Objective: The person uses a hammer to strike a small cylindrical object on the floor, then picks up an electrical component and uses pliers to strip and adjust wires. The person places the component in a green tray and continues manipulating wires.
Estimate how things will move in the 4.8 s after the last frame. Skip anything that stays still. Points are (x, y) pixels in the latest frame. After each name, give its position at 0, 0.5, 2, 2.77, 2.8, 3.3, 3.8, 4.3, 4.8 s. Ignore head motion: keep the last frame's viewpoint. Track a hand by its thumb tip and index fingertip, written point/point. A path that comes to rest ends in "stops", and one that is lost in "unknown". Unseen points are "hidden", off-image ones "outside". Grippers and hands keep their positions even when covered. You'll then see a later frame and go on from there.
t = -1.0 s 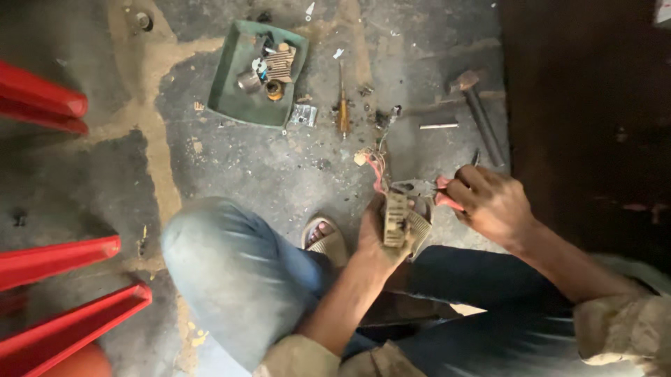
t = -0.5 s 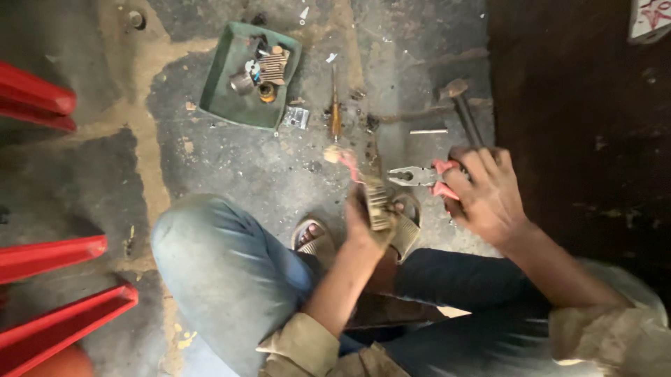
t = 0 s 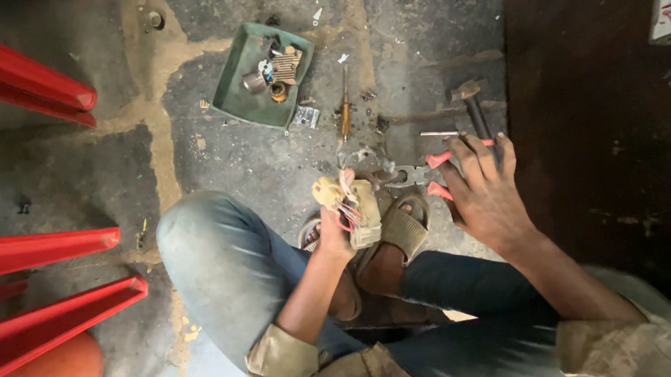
finned electrical component with wires: (363, 213) (365, 206) (363, 215) (377, 229) (377, 229) (365, 210) (379, 230) stops
red-handled combination pliers: (430, 175) (432, 191) (426, 232) (425, 225) (425, 225) (438, 188) (439, 191) (442, 183) (448, 177)
left hand: (341, 178)/(357, 183) (342, 178)/(357, 178) (356, 179)/(359, 188) (363, 185)/(379, 191) (365, 187)/(382, 192) (357, 170)/(372, 180) (379, 197)/(392, 168) (392, 201)/(391, 162) (399, 206)/(395, 171)
right hand: (450, 204)/(445, 170) (443, 214)/(436, 180) (426, 243)/(423, 223) (423, 240)/(432, 232) (421, 240)/(433, 233) (436, 211)/(433, 201) (437, 208)/(435, 205) (440, 202)/(443, 200) (449, 198)/(440, 194)

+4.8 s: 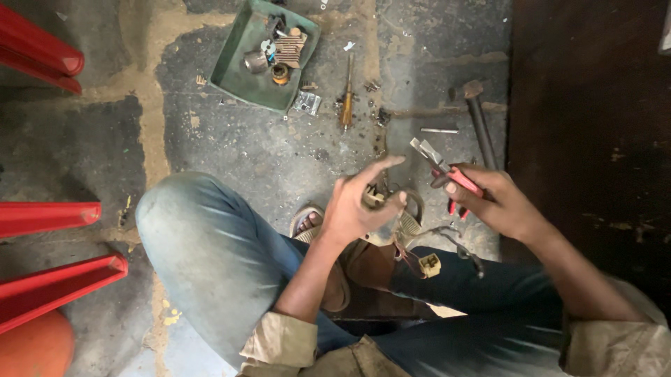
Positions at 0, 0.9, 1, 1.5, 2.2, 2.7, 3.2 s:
finned electrical component with wires: (380, 219) (358, 202) (360, 203) (362, 209) (364, 217) (371, 212) (377, 210)
red-handled combination pliers: (449, 172) (426, 218) (428, 221) (421, 221) (424, 229) (424, 224) (419, 232)
left hand: (398, 198)/(397, 162) (352, 168)/(346, 183) (355, 170)/(348, 185) (359, 175)/(353, 179) (366, 181)/(362, 183) (368, 173)/(369, 192) (374, 180)/(386, 177)
right hand: (448, 193)/(439, 189) (435, 240)/(430, 211) (435, 240)/(431, 212) (435, 245)/(431, 225) (432, 253)/(428, 233) (427, 240)/(430, 231) (419, 246)/(424, 239)

